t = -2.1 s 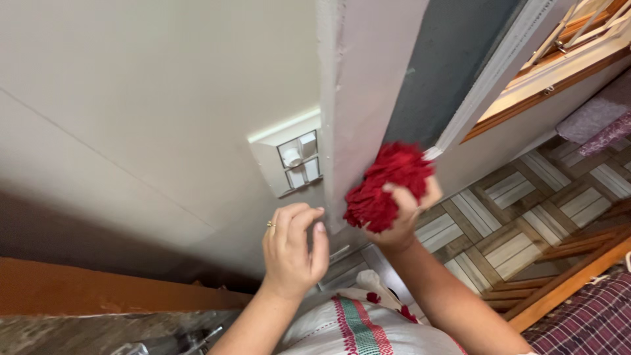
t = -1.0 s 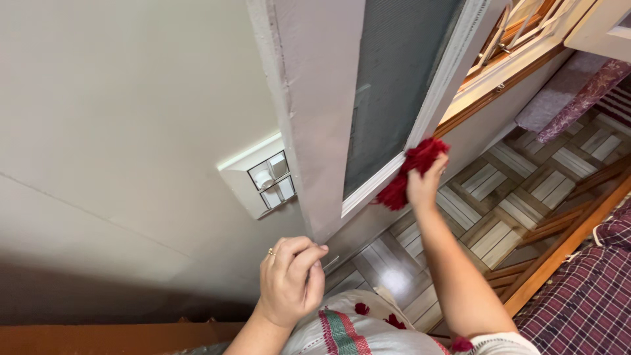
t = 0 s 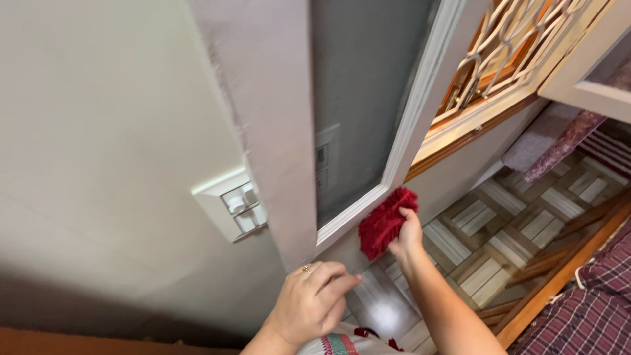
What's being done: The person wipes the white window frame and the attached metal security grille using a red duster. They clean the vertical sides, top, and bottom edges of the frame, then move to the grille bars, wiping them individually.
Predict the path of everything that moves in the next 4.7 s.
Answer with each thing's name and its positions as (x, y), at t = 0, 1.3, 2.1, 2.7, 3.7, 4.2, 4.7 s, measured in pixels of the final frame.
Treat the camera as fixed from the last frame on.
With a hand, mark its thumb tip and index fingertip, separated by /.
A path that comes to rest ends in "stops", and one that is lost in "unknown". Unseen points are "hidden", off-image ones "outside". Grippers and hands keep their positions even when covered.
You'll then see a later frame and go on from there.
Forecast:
red chenille duster: (385, 222) (418, 157) outside hidden hidden hidden hidden
left hand: (340, 296)/(355, 279) (439, 204)/(460, 181) (553, 45)/outside unknown
right hand: (401, 209)/(389, 200) (410, 165)/(403, 158) (463, 4)/outside unknown

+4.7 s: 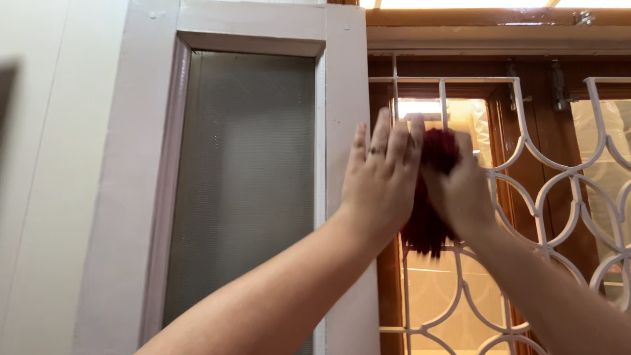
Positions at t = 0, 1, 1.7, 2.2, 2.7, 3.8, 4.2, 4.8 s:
red chenille duster: (432, 192) (574, 88) (583, 71) outside outside outside outside outside
left hand: (408, 175)/(411, 125) (427, 176)/(413, 122) (552, 179)/(547, 115) outside/(625, 131) outside/(628, 132) outside outside outside
right hand: (422, 163)/(441, 148) (582, 74)/(587, 53) (598, 70)/(568, 40) outside outside outside outside outside

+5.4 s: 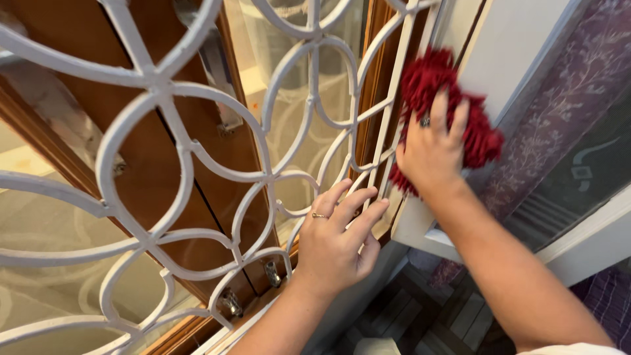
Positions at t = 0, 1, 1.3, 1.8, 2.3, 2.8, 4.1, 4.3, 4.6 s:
red chenille duster: (442, 113) (327, 269) (298, 296) (375, 244) (257, 344) (304, 296) (269, 333) (295, 319) outside
left hand: (366, 232)/(382, 202) (297, 307)/(311, 282) (303, 330)/(316, 307) outside/(298, 339) outside outside outside outside outside
right hand: (404, 141)/(416, 102) (324, 282)/(324, 281) (297, 326)/(291, 313) (371, 251)/(367, 229) outside/(240, 347) (303, 300)/(305, 270) (275, 329)/(262, 322) (296, 306)/(283, 294) outside

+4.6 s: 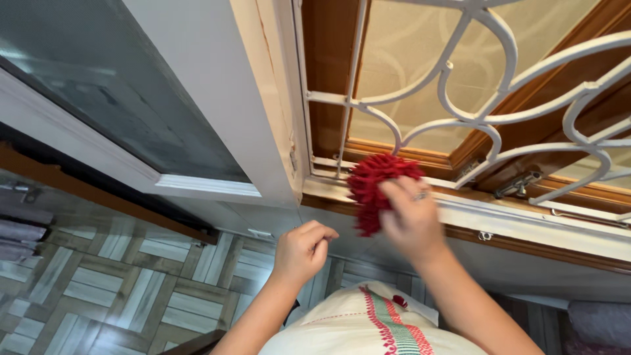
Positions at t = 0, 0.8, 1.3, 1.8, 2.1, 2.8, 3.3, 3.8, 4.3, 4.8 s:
red chenille duster: (378, 187) (445, 218) (376, 188) (544, 224) (496, 213) (540, 236) (589, 299) (608, 320) outside (503, 230)
metal window stay hook: (582, 217) (582, 217) (582, 217) (582, 217) (582, 217) (582, 217) (582, 217) (579, 230) (626, 254) (626, 254)
left hand: (322, 238)/(334, 236) (317, 238)/(326, 239) (352, 235)/(364, 235) (385, 240)/(395, 241) (444, 229)/(462, 221) (463, 230)/(482, 210) (536, 256)/(537, 218) (546, 250)/(541, 221) (536, 275)/(549, 277) (465, 237)/(475, 238)
right hand: (392, 212)/(385, 186) (454, 220)/(463, 203) (378, 205)/(380, 181) (546, 220)/(556, 208) (504, 223)/(506, 206) (553, 245)/(551, 238) (599, 312)/(611, 295) (616, 332)/(630, 314) outside (502, 241)/(514, 220)

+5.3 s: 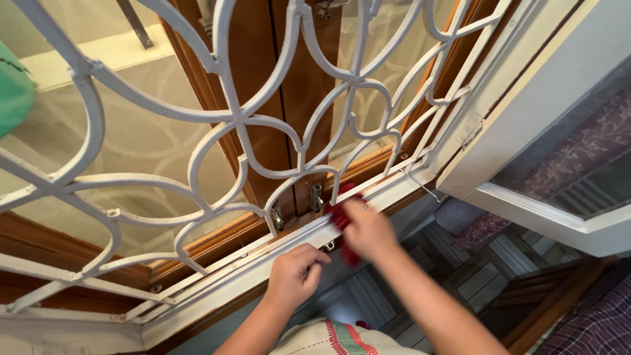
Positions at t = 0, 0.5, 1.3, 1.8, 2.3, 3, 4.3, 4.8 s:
red chenille duster: (344, 219) (390, 176) (317, 241) (300, 250) (294, 247) (219, 291) (256, 256) (363, 201)
metal window stay hook: (222, 267) (222, 267) (222, 267) (231, 263) (225, 273) (171, 330) stops
left hand: (316, 264)/(325, 261) (310, 270)/(318, 268) (268, 297)/(270, 284) (251, 264)/(249, 262) (250, 271)/(243, 269) outside (262, 315)/(269, 299) (300, 292)/(308, 276)
right hand: (353, 223)/(345, 209) (391, 188)/(390, 167) (328, 246)/(311, 216) (312, 251)/(290, 226) (307, 248)/(290, 219) (238, 292)/(225, 279) (270, 266)/(247, 245) (373, 196)/(360, 185)

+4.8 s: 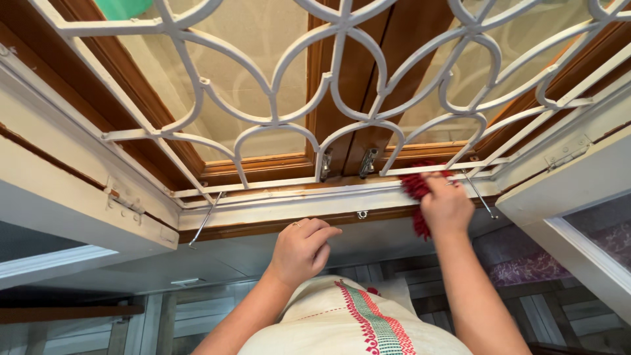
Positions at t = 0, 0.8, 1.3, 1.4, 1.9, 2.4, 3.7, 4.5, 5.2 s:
red chenille duster: (422, 193) (287, 213) (308, 220) (282, 224) (219, 218) (222, 229) (139, 177) outside outside
metal window stay hook: (206, 219) (206, 219) (242, 222) (236, 212) (236, 212) (236, 212) (236, 212) (236, 212) hidden
left hand: (324, 243)/(337, 233) (261, 255)/(266, 238) (258, 267)/(260, 237) (260, 277)/(266, 248) (194, 291)/(198, 283) (191, 296)/(195, 291) (121, 298)/(117, 293) (32, 319)/(7, 318) outside
right hand: (435, 193)/(427, 176) (292, 217)/(285, 192) (315, 215)/(306, 191) (298, 225)/(285, 199) (224, 238)/(217, 192) (226, 230)/(218, 198) (136, 169)/(100, 130) outside outside

